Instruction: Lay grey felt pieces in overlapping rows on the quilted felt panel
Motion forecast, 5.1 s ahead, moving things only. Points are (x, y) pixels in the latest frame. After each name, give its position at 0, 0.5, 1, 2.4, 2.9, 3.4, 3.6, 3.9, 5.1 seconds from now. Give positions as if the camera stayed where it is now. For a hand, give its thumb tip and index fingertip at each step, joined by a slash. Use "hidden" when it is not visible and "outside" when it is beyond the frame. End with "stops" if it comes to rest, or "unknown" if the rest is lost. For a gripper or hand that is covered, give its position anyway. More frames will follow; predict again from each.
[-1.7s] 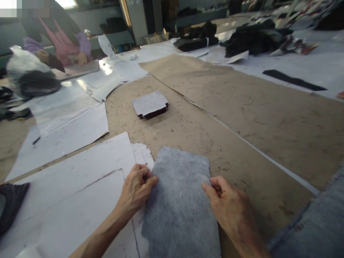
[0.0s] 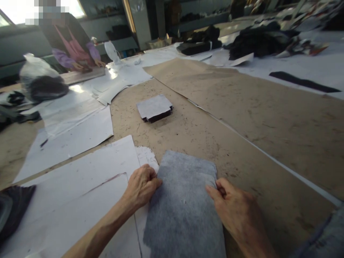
fanned bunch of grey felt pieces: (184, 206) (183, 205) (183, 207) (182, 202) (182, 197) (181, 200) stops
left hand: (157, 180)/(152, 185) (158, 180)/(154, 185) (158, 179)/(164, 161) (161, 174)/(151, 180) (158, 174)/(152, 179) (160, 172)/(158, 164) (160, 172)/(169, 157) (161, 172)/(168, 157) (161, 172)/(151, 179)
right hand: (209, 186)/(215, 195) (210, 189)/(214, 195) (209, 185)/(210, 176) (212, 185)/(221, 198) (209, 184)/(221, 198) (211, 184)/(214, 175) (207, 179)/(208, 163) (206, 179)/(205, 163) (212, 190)/(219, 206)

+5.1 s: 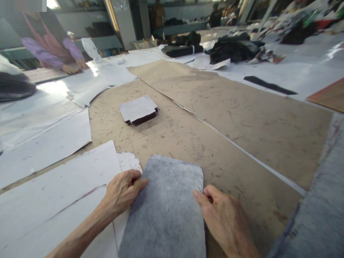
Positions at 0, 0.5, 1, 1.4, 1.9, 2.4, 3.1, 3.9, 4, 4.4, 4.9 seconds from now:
fanned bunch of grey felt pieces: (168, 209) (166, 208) (166, 206) (166, 210) (171, 216) (173, 222) (166, 221) (166, 218) (165, 217) (165, 216) (164, 214)
left hand: (146, 179)/(134, 189) (145, 178)/(135, 188) (144, 177)/(137, 186) (146, 179)/(140, 187) (169, 232)/(164, 187) (164, 252)/(165, 205) (143, 194)/(143, 186) (138, 190)/(134, 197) (139, 190)/(134, 198) (138, 191)/(147, 179) (140, 187)/(132, 195)
right hand: (198, 192)/(205, 208) (199, 193)/(204, 210) (197, 193)/(204, 209) (198, 195)/(203, 207) (184, 221)/(187, 190) (186, 243)/(188, 211) (190, 211)/(195, 211) (196, 204)/(200, 220) (195, 204)/(200, 219) (197, 202)/(195, 190) (194, 202)/(204, 221)

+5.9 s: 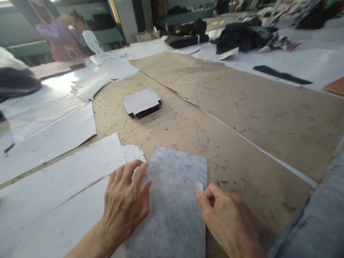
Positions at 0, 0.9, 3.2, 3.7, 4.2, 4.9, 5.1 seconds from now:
left hand: (147, 181)/(149, 165) (178, 219)/(178, 184) unknown
right hand: (201, 193)/(207, 207) (200, 161)/(203, 163) unknown

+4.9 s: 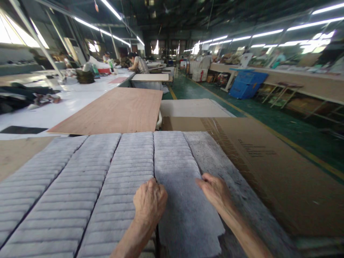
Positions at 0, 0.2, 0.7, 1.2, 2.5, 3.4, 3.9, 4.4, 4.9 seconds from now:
fanned bunch of grey felt pieces: (186, 205) (185, 205) (185, 205) (183, 207) (178, 212) (179, 209) (179, 210) (182, 206) (183, 206)
left hand: (155, 185)/(157, 191) (155, 186)/(157, 190) (156, 187)/(157, 190) (157, 189)/(158, 190) (156, 236)/(158, 210) (151, 240)/(154, 207) (153, 239)/(155, 208) stops
right hand: (198, 179)/(203, 188) (198, 179)/(201, 187) (198, 180)/(199, 186) (199, 181)/(201, 179) (176, 206)/(172, 186) (167, 216)/(159, 197) (171, 211)/(164, 196) (197, 185)/(197, 171) (196, 185)/(196, 175)

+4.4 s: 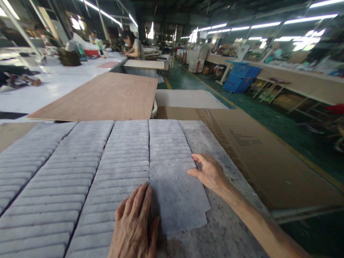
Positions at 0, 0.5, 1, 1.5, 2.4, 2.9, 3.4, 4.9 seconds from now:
right hand: (191, 169)/(191, 157) (190, 169)/(191, 160) (191, 169)/(196, 170) (192, 170)/(202, 176) (193, 168)/(194, 161) (189, 164)/(192, 161) (191, 167)/(195, 173) (173, 198)/(173, 174)

